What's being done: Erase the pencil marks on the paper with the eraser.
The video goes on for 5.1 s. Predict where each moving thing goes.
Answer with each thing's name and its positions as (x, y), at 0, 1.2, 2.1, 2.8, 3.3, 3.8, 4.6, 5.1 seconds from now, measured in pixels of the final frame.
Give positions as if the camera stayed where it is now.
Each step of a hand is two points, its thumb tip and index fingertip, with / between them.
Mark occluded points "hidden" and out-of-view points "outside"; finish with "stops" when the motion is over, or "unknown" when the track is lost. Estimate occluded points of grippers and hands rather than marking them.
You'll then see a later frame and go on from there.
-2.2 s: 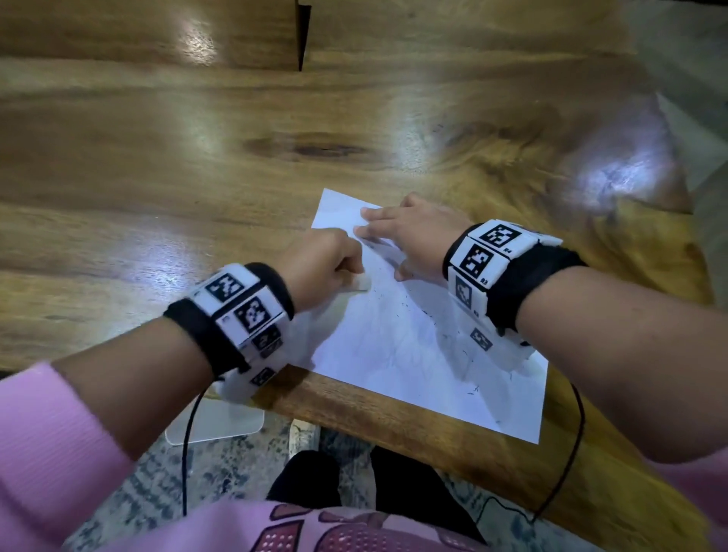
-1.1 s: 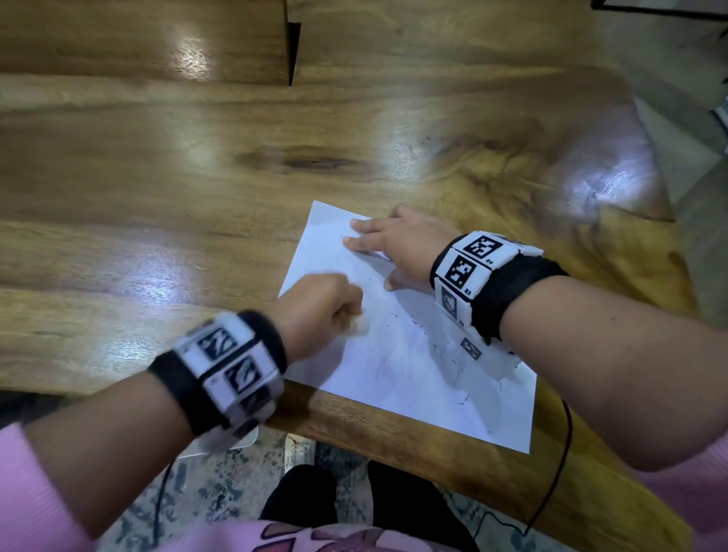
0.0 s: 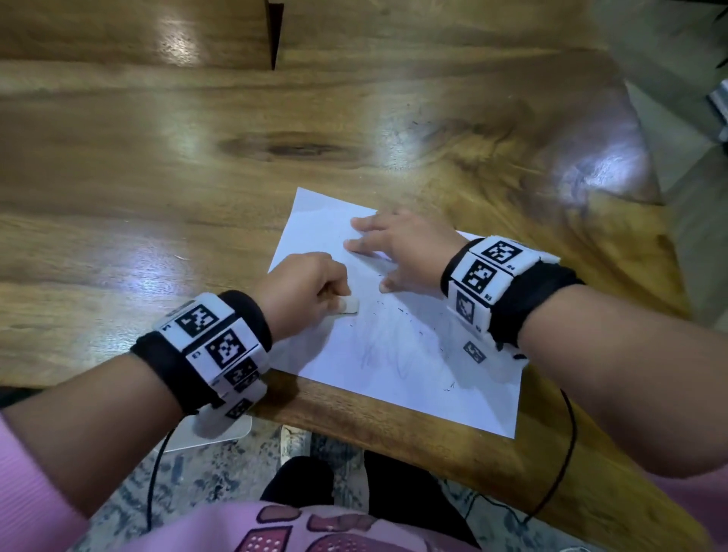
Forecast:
small white eraser: (348, 305) (377, 291) (365, 329) (352, 283) (367, 279) (367, 312) (383, 317) (380, 355)
left hand: (354, 301)/(344, 297) (382, 285)/(375, 284) (370, 325)/(367, 325) (357, 276)/(346, 273) (376, 275)/(363, 271) (370, 307)/(363, 307) (379, 307)/(379, 308) (373, 354)/(372, 364)
right hand: (378, 283)/(342, 235) (398, 311)/(352, 242) (397, 313)/(350, 243) (387, 317)/(357, 234) (386, 332)/(361, 236) stops

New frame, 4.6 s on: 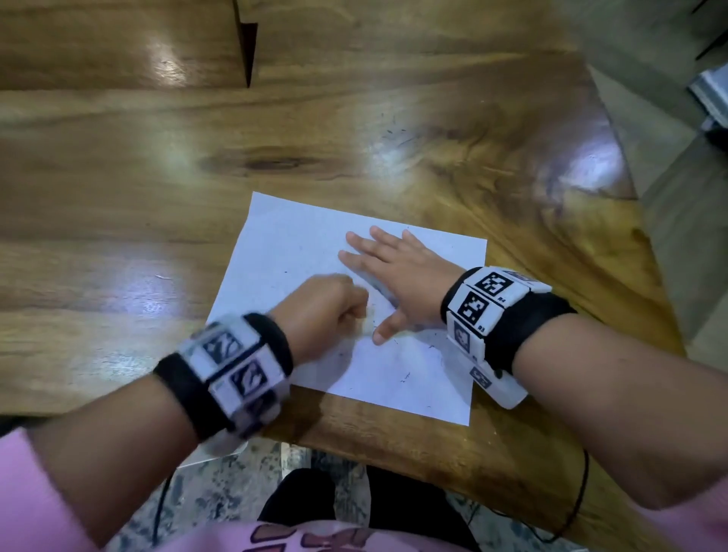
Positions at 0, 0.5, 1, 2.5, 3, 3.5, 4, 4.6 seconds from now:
small white eraser: (363, 326) (360, 363) (383, 299) (410, 347) (395, 316) (385, 356) (405, 313) (414, 333)
left hand: (359, 316)/(359, 317) (353, 363)/(351, 373) (392, 293)/(380, 288) (397, 337)/(402, 344) (401, 312)/(389, 307) (389, 345)/(377, 346) (410, 309)/(401, 305) (412, 323)/(410, 324)
right hand: (368, 340)/(338, 247) (369, 339)/(339, 247) (412, 344)/(376, 250) (422, 351)/(384, 241) (434, 322)/(399, 242) stops

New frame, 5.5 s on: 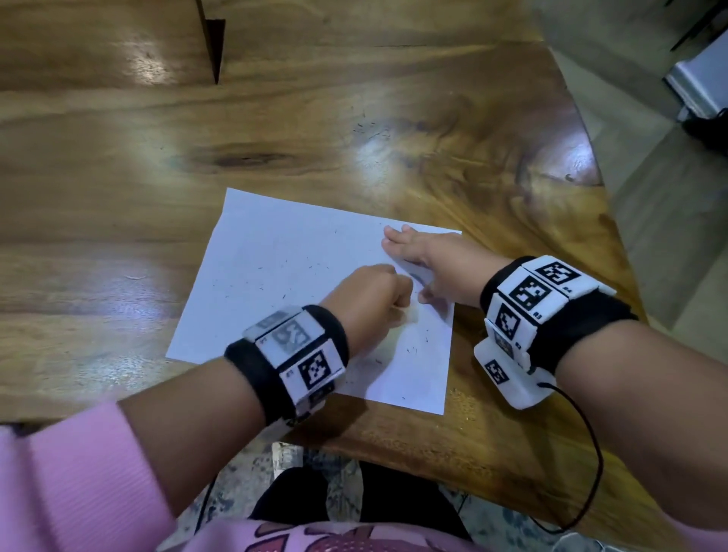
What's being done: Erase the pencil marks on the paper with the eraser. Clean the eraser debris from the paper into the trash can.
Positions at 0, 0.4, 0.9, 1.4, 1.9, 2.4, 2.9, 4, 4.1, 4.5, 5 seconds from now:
white sheet of paper: (322, 298) (322, 298) (322, 298) (322, 298) (322, 298) (322, 298) (322, 298) (322, 298) (322, 298) (326, 336) (317, 340)
small white eraser: (406, 314) (383, 312) (372, 337) (350, 357) (349, 365) (371, 352) (316, 308) (306, 206) stops
left hand: (401, 309)/(399, 310) (384, 307)/(378, 306) (365, 331)/(365, 335) (346, 349)/(338, 353) (346, 357)/(342, 361) (356, 343)/(362, 350) (324, 307)/(317, 296) (224, 258)/(226, 236) (223, 293)/(199, 271) (222, 297)/(200, 313) (185, 300)/(191, 290)
right hand: (423, 293)/(381, 235) (421, 293)/(381, 232) (418, 291)/(377, 230) (417, 291)/(378, 232) (421, 289)/(380, 232) (422, 289)/(377, 234) (422, 293)/(374, 246) (428, 305)/(410, 284) (434, 284)/(440, 287) (436, 297)/(478, 270) (455, 286)/(463, 270)

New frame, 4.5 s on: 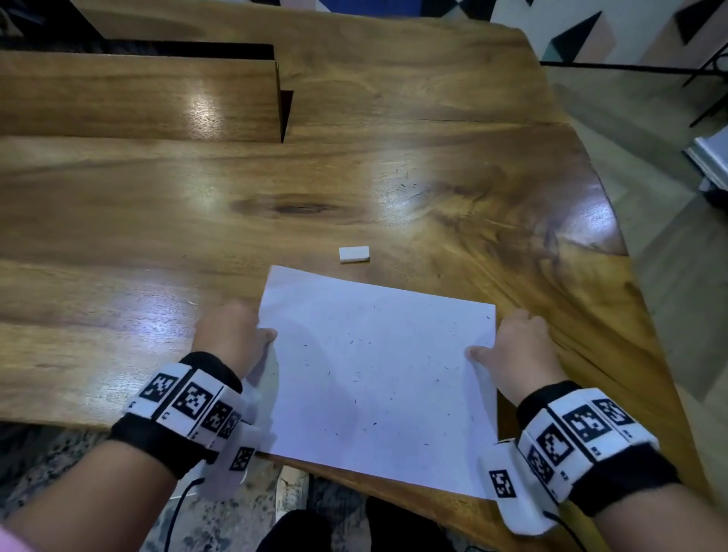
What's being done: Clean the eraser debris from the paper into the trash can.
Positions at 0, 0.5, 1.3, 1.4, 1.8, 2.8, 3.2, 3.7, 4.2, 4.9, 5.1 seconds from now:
white sheet of paper: (370, 376) (361, 379) (346, 373) (322, 380) (89, 484) outside outside outside outside outside outside
left hand: (272, 329)/(255, 342) (240, 329)/(247, 320) (217, 341)/(223, 347) (197, 356)/(198, 363) outside outside outside outside outside outside outside
right hand: (468, 347)/(507, 325) (486, 338)/(493, 324) (476, 294)/(467, 307) (458, 289)/(448, 302) (266, 309)/(261, 328) (109, 468)/(116, 471) (182, 429)/(184, 434) (200, 427)/(197, 429) (154, 536)/(155, 512) (113, 535)/(108, 509) (170, 501)/(182, 485)

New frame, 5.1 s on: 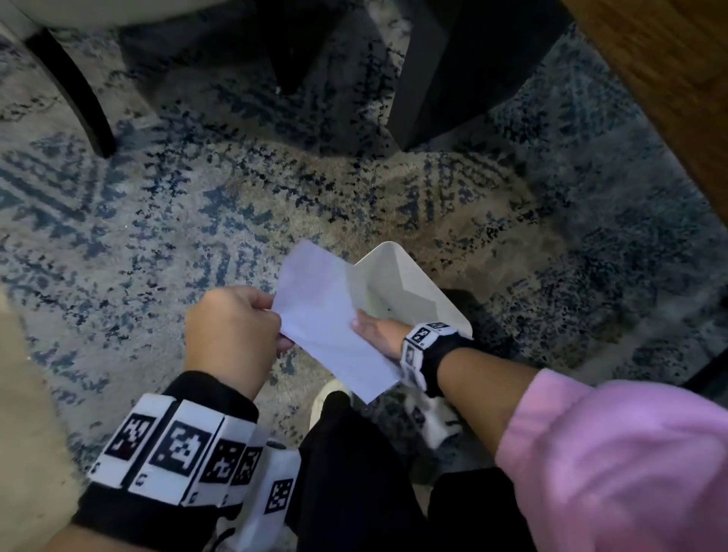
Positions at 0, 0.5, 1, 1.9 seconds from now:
white sheet of paper: (332, 319) (339, 331) (331, 340) (318, 312)
left hand: (268, 319)/(293, 312) (273, 316)/(296, 310) (258, 331)/(280, 324) (205, 329)/(239, 319)
right hand: (355, 325)/(361, 317) (360, 356)/(366, 335) (377, 336)/(389, 331) (428, 345)/(430, 345)

